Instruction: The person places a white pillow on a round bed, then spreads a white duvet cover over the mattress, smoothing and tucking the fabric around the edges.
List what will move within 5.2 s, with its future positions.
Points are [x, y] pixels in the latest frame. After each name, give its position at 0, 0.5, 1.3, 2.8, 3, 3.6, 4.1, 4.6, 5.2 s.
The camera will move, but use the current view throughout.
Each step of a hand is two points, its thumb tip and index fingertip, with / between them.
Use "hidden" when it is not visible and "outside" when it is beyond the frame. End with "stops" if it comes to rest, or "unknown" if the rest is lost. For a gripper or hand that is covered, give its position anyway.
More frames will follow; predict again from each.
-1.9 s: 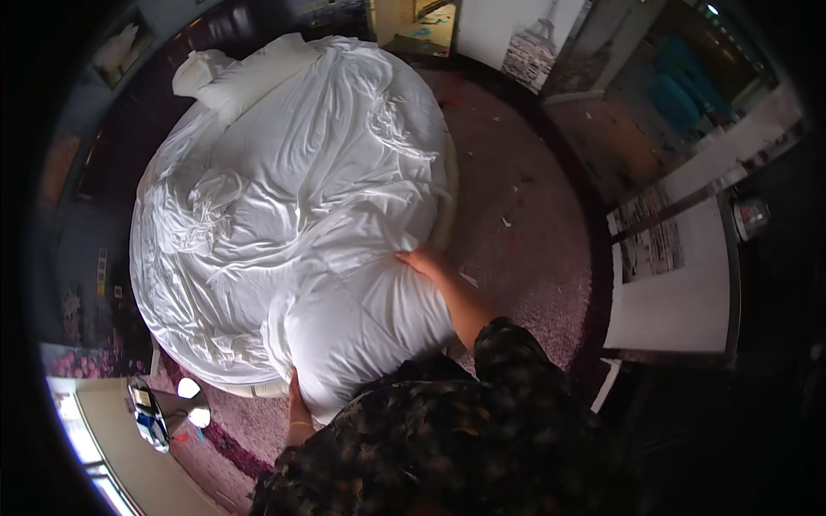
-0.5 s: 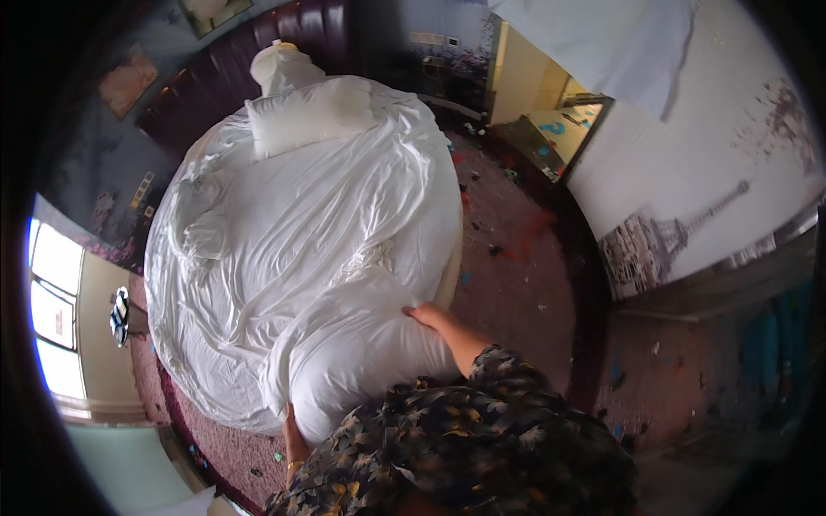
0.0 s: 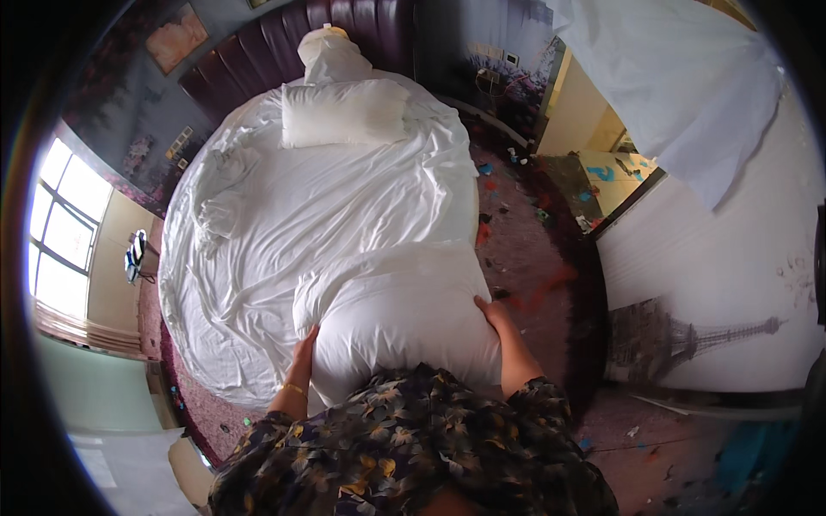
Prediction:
folded white duvet: [398, 316] [456, 175] [483, 77] [377, 58] [378, 58] [372, 61] stops
white pillow: [343, 114] [343, 114] [343, 114] [342, 138] [340, 138] [321, 132] [342, 123] [356, 91] [347, 86]
white bed sheet: [303, 219] [303, 219] [303, 219] [303, 219] [303, 219] [303, 219] [340, 197] [355, 143] [336, 175]
left hand: [310, 328]/[315, 336] [375, 210]/[376, 224] [441, 109]/[438, 115] [400, 108]/[403, 124] [393, 113]/[398, 122] [361, 134]/[359, 133] [367, 118]/[365, 120] [382, 81]/[385, 85] [447, 130]/[442, 135]
right hand: [471, 296]/[481, 308] [524, 206]/[532, 225] [527, 129]/[535, 144] [415, 84]/[415, 92] [417, 85]/[417, 93] [440, 107]/[443, 112] [435, 129]/[434, 130] [453, 123]/[456, 127] [407, 81]/[405, 84]

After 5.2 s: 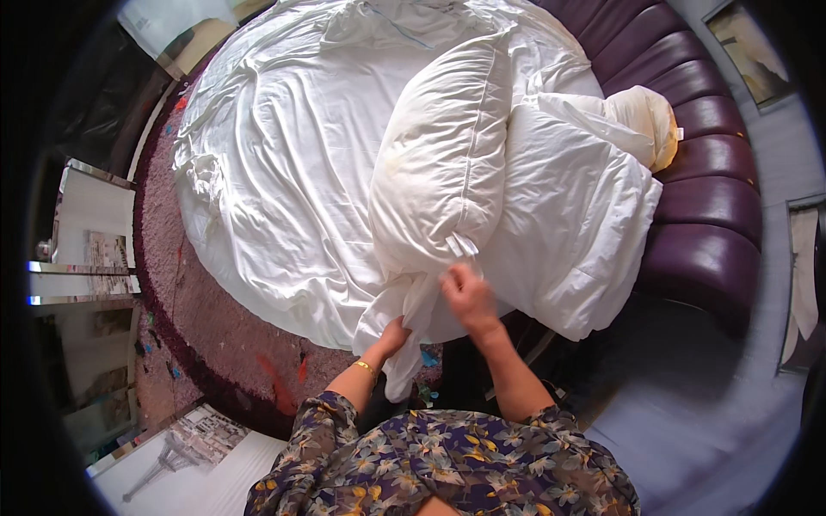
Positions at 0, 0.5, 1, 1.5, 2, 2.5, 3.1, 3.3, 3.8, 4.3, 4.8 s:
white pillow: [441, 155] [444, 148] [548, 98] [430, 162] [426, 205] [439, 218] [435, 230] [427, 227] [450, 222] stops
white bed sheet: [310, 161] [298, 147] [331, 130] [299, 131] [308, 141] [308, 141] [308, 144] [306, 138] [263, 163] [289, 193] [299, 167]
left hand: [409, 330]/[410, 319] [381, 276]/[386, 277] [211, 188]/[220, 185] [255, 237]/[255, 234] [390, 238]/[367, 216] [417, 284]/[411, 258] [334, 322]/[329, 320] [298, 294]/[292, 300] [303, 342]/[308, 338] [270, 309]/[270, 305] [269, 286]/[269, 285]
right hand: [438, 283]/[447, 278] [450, 218]/[449, 219] [653, 191]/[645, 176] [487, 266]/[482, 272] [432, 357]/[436, 364] [440, 314]/[460, 297] [429, 313]/[426, 293] [423, 332]/[422, 314] [310, 293]/[317, 294] [384, 344]/[395, 336] [327, 306]/[336, 293]

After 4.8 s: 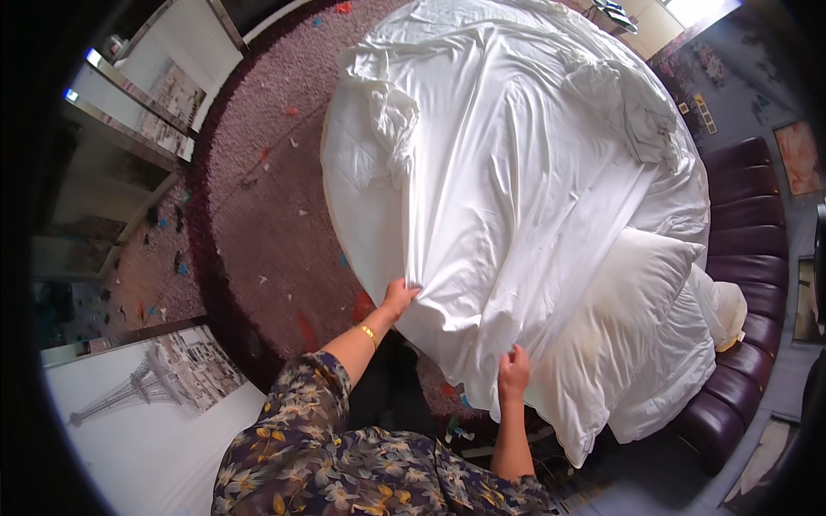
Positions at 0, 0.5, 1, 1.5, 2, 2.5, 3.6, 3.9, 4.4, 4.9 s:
white bed sheet: [503, 187] [498, 166] [480, 145] [472, 138] [484, 139] [493, 128] [494, 146] [489, 155] [499, 153] [481, 140]
left hand: [420, 288]/[418, 285] [424, 297]/[424, 296] [384, 197]/[383, 193] [347, 199]/[349, 196] [364, 186]/[368, 194] [363, 177]/[366, 187] [326, 69]/[354, 86] [341, 152]/[354, 159] [302, 99]/[324, 91] [364, 156]/[367, 155]
right hand: [501, 353]/[513, 345] [435, 299]/[438, 302] [410, 339]/[414, 341] [377, 229]/[386, 223] [357, 230]/[362, 228] [339, 219]/[344, 225] [477, 317]/[481, 306] [460, 368]/[470, 360] [481, 320]/[481, 316] [423, 301]/[424, 298]

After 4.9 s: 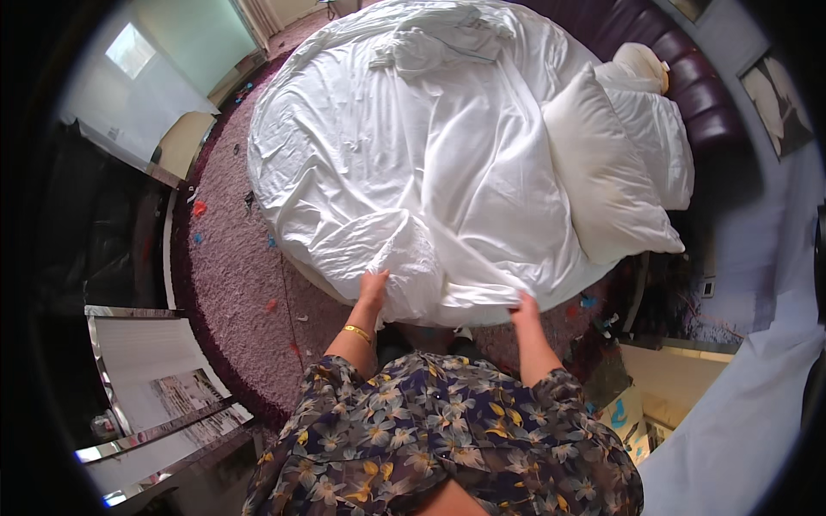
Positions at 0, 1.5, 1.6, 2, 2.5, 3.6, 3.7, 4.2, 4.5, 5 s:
white bed sheet: [419, 174] [336, 92] stops
crumpled white duvet cover: [439, 44] [439, 44] [439, 44] [439, 44] [426, 43] [417, 71] [422, 80] [425, 79] [422, 90] [417, 88]
left hand: [391, 269]/[389, 266] [386, 186]/[387, 179] [393, 173]/[387, 160] [402, 154]/[396, 130] [402, 156]/[396, 133] [392, 159]/[398, 152] [393, 174]/[400, 168] [396, 144]/[386, 130] [399, 156]/[404, 152] [384, 158]/[388, 155]
right hand: [517, 290]/[514, 289] [409, 157]/[409, 156] [412, 144]/[411, 146] [418, 90]/[425, 84] [425, 57]/[424, 54] [434, 113]/[433, 123] [420, 125]/[429, 131] [409, 151]/[409, 155] [395, 175]/[395, 181] [433, 132]/[434, 132]

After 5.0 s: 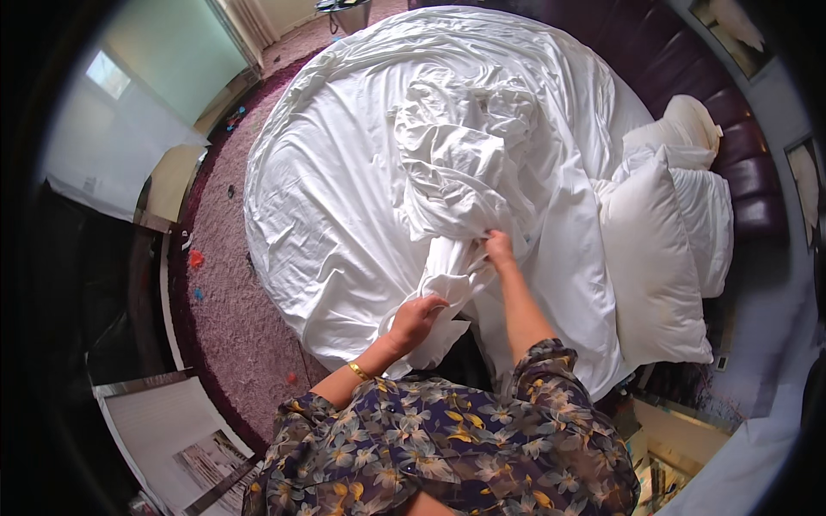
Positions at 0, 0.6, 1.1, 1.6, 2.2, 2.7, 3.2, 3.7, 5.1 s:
crumpled white duvet cover: [462, 174] [450, 194] [438, 204] [442, 192] [437, 214] [414, 213] [396, 222] [360, 249] [381, 238]
left hand: [439, 310]/[444, 304] [399, 267]/[418, 272] [391, 282]/[399, 273] [378, 305]/[372, 279] [333, 308]/[331, 296] [278, 324]/[279, 321] [272, 332]/[273, 329] [211, 343]/[207, 334] [265, 384]/[262, 381]
right hand: [483, 237]/[481, 233] [386, 373]/[385, 367] [413, 288]/[413, 281] [400, 295]/[399, 292] [404, 296]/[408, 289] [410, 285]/[397, 279] [410, 274]/[406, 270] [427, 255]/[418, 248] [403, 267]/[395, 265]

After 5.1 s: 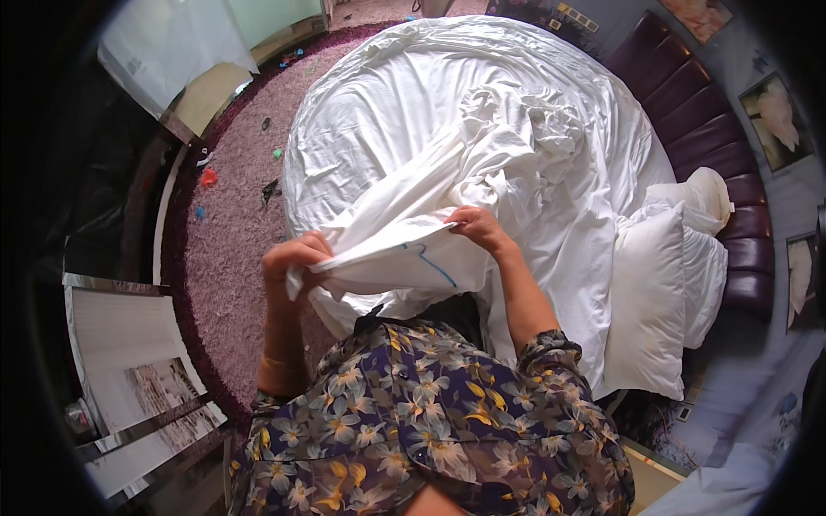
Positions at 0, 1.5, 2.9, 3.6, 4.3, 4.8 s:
crumpled white duvet cover: [471, 181] [498, 181] [511, 191] [475, 189] [498, 187] [480, 191]
left hand: [329, 268]/[324, 265] [416, 271]/[411, 261] [459, 270]/[459, 259] [282, 211]/[276, 196] [423, 284]/[420, 268] [314, 241]/[310, 232]
right hand: [457, 224]/[450, 219] [439, 262]/[447, 251] [470, 269]/[478, 263] [470, 246]/[471, 242] [434, 281]/[440, 275] [471, 261]/[478, 257]

